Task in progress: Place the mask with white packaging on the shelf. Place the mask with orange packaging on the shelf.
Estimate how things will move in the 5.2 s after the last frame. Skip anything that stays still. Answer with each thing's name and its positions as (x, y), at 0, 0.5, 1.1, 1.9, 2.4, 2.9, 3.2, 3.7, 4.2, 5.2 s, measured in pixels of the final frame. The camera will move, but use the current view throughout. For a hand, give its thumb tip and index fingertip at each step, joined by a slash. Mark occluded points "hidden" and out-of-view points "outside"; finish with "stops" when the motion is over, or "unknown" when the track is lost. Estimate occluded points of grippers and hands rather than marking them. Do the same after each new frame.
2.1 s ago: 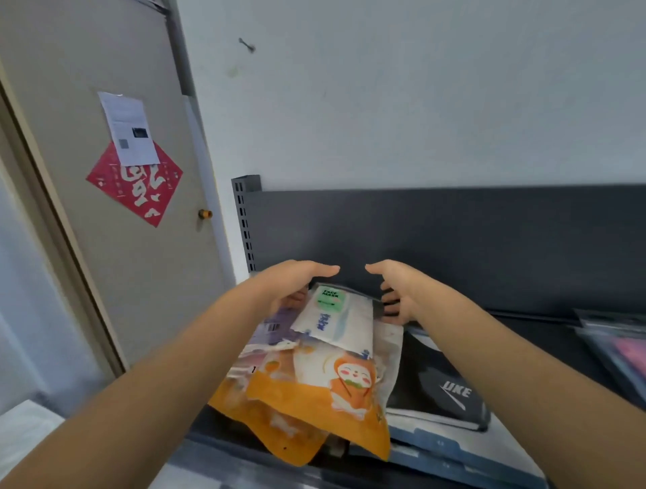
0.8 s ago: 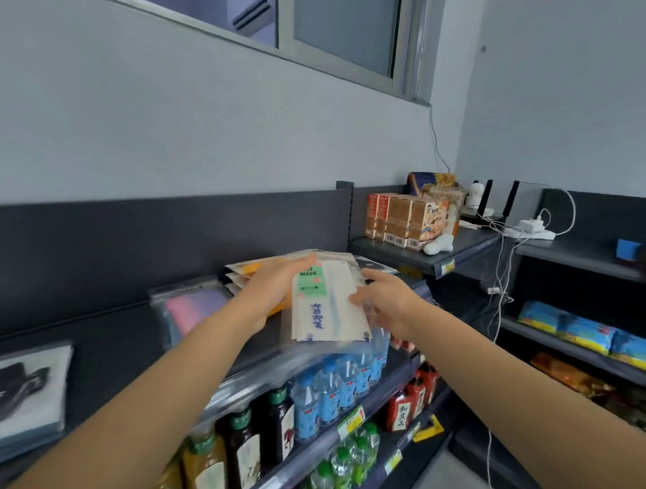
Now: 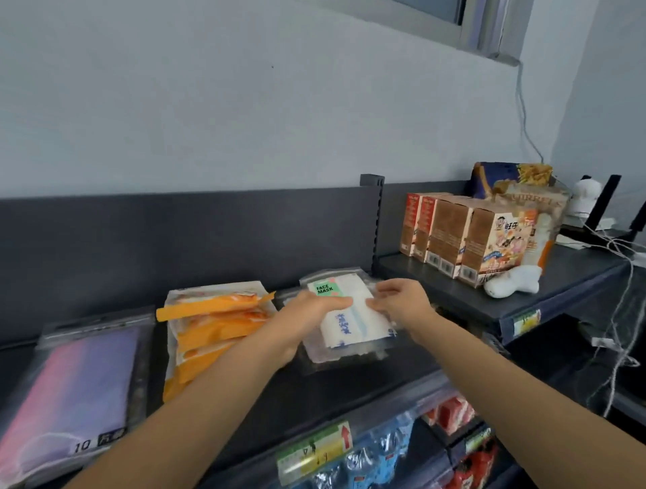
white face mask pack with blue lettering: (346, 315) (338, 327) (328, 329) stops
orange cartoon mask pack: outside outside outside outside outside outside outside (102, 354) (209, 287) (201, 286)
left hand: (356, 302)/(352, 305) (358, 263)/(331, 264) outside unknown
right hand: (365, 302)/(374, 288) (344, 274)/(347, 268) (98, 363)/(98, 318) outside outside outside outside (190, 346)/(185, 355) (252, 265)/(268, 256) (188, 228)/(184, 223)

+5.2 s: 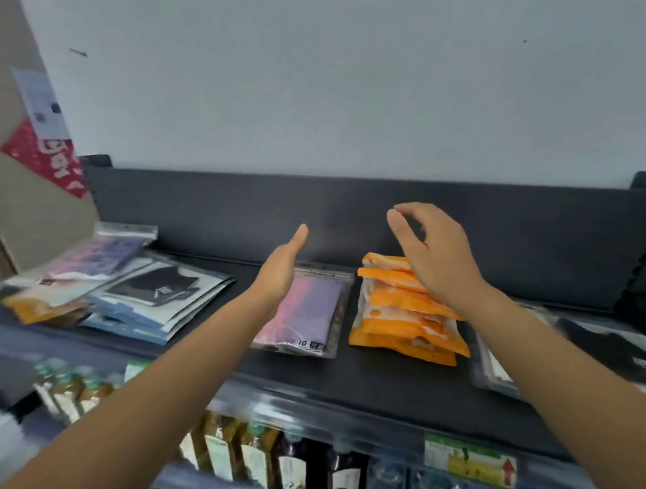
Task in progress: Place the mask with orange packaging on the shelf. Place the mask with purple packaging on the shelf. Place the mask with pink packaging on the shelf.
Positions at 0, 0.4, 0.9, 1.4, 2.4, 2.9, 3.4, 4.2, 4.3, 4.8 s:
purple mask pack: (101, 254) (101, 254) (101, 254) (108, 255) (258, 278) (288, 313) (290, 330) stops
pink and green mask pack: (87, 274) (87, 274) (87, 274) (87, 274) (87, 274) (87, 274) (100, 271) (165, 238) (200, 243) (301, 286)
left hand: (314, 222)/(314, 233) (105, 246)/(104, 246) outside (79, 241)/(77, 239) (223, 277)/(234, 273) (234, 266)/(227, 256) (61, 238)/(46, 241) (117, 217)/(117, 216) (151, 224)/(154, 226) (270, 288)/(279, 275)
right hand: (393, 212)/(391, 208) (183, 251)/(217, 238) (76, 256)/(122, 248) (97, 248)/(120, 252) (255, 282)/(283, 263) (257, 274)/(272, 257) (102, 250)/(120, 246) (147, 225)/(158, 220) (177, 234)/(210, 221) (294, 294)/(319, 269)

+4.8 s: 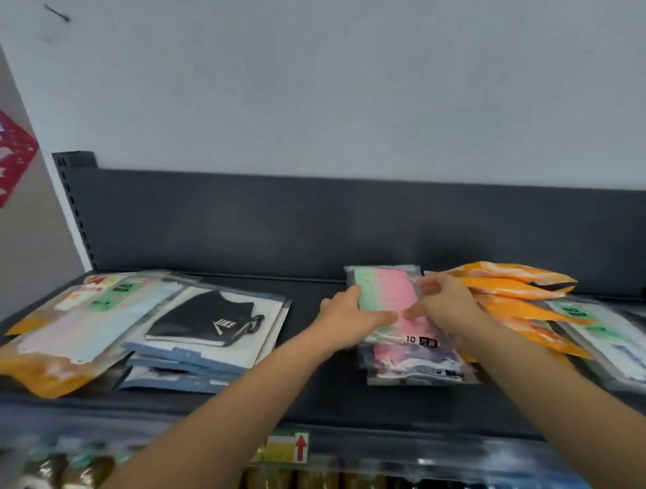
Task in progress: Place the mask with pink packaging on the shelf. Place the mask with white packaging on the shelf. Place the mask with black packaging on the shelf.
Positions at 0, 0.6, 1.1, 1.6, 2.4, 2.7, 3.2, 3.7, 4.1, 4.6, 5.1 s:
white face mask pack with green label: (101, 323) (137, 317) (130, 292) (331, 273) outside (636, 315) (616, 336) (604, 333) stops
left hand: (407, 311)/(373, 292) (123, 293)/(84, 283) (71, 294)/(68, 280) (299, 270)/(295, 270) outside outside/(629, 303) outside/(614, 315) outside/(558, 312) (349, 414)/(240, 378) (138, 362)/(76, 348) (185, 282)/(166, 279)
right hand: (400, 313)/(414, 282) (166, 306)/(192, 296) (112, 287)/(159, 280) (354, 295)/(393, 260) outside outside outside outside (416, 390)/(410, 336) (245, 331)/(270, 298) (242, 296)/(261, 288)

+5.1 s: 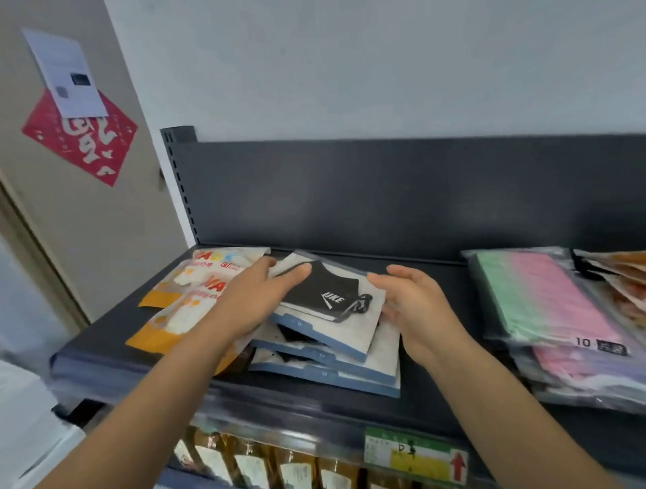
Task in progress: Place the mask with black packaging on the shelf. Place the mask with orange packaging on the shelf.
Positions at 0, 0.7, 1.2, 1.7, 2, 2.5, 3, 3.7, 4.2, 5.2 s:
black mask pack: (323, 294) (620, 347) outside outside outside outside outside stops
black mask pack: (338, 358) (338, 358) (338, 358) (338, 358) (338, 358) (338, 358) (338, 358) (338, 358) (334, 314) (456, 312)
left hand: (307, 260)/(281, 255) (603, 287)/(571, 281) unknown
right hand: (367, 278)/(381, 269) outside unknown

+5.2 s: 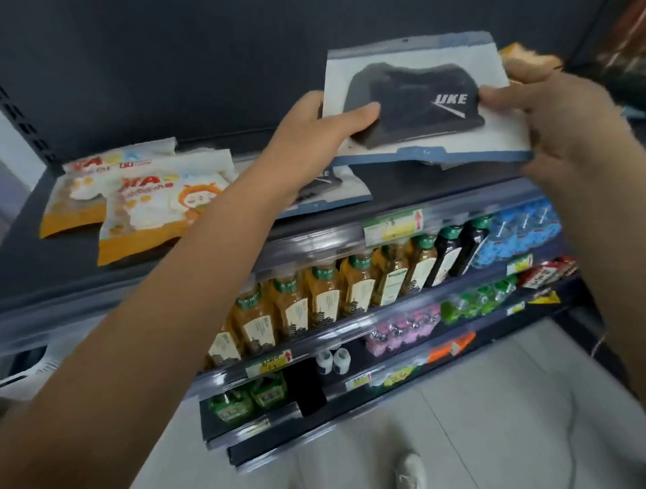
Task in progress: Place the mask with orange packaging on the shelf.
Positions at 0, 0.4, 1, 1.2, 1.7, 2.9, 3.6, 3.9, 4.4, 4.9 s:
black mask pack: (419, 101) (643, 120) outside outside (631, 89) hidden hidden hidden hidden (610, 101)
orange cartoon mask pack: (167, 202) (167, 202) (167, 202) (167, 202) (167, 202) (167, 202) (167, 202) (167, 202) (181, 192) (296, 138)
left hand: (375, 102)/(357, 107) outside/(620, 87) outside outside (633, 85)/(635, 77) (598, 106)/(495, 108) (239, 252)/(155, 297) (149, 180)/(94, 210) (148, 149)/(130, 147) (265, 98)/(244, 94)
right hand: (477, 93)/(483, 61) outside outside outside outside (587, 82)/(559, 53) (310, 156)/(293, 130) (233, 161)/(233, 139) (195, 159)/(211, 129) (316, 122)/(342, 84)

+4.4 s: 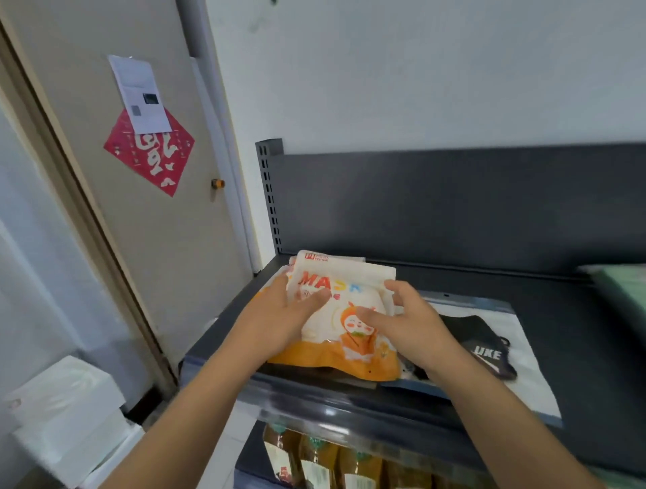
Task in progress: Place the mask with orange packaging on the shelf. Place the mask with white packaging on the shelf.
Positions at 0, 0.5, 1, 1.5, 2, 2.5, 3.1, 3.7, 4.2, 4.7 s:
orange cartoon mask pack: (338, 318) (461, 320) outside outside outside outside outside outside hidden hidden
left hand: (326, 285)/(315, 277) (431, 290)/(416, 269) unknown
right hand: (356, 303)/(382, 273) (487, 321)/(539, 285) unknown

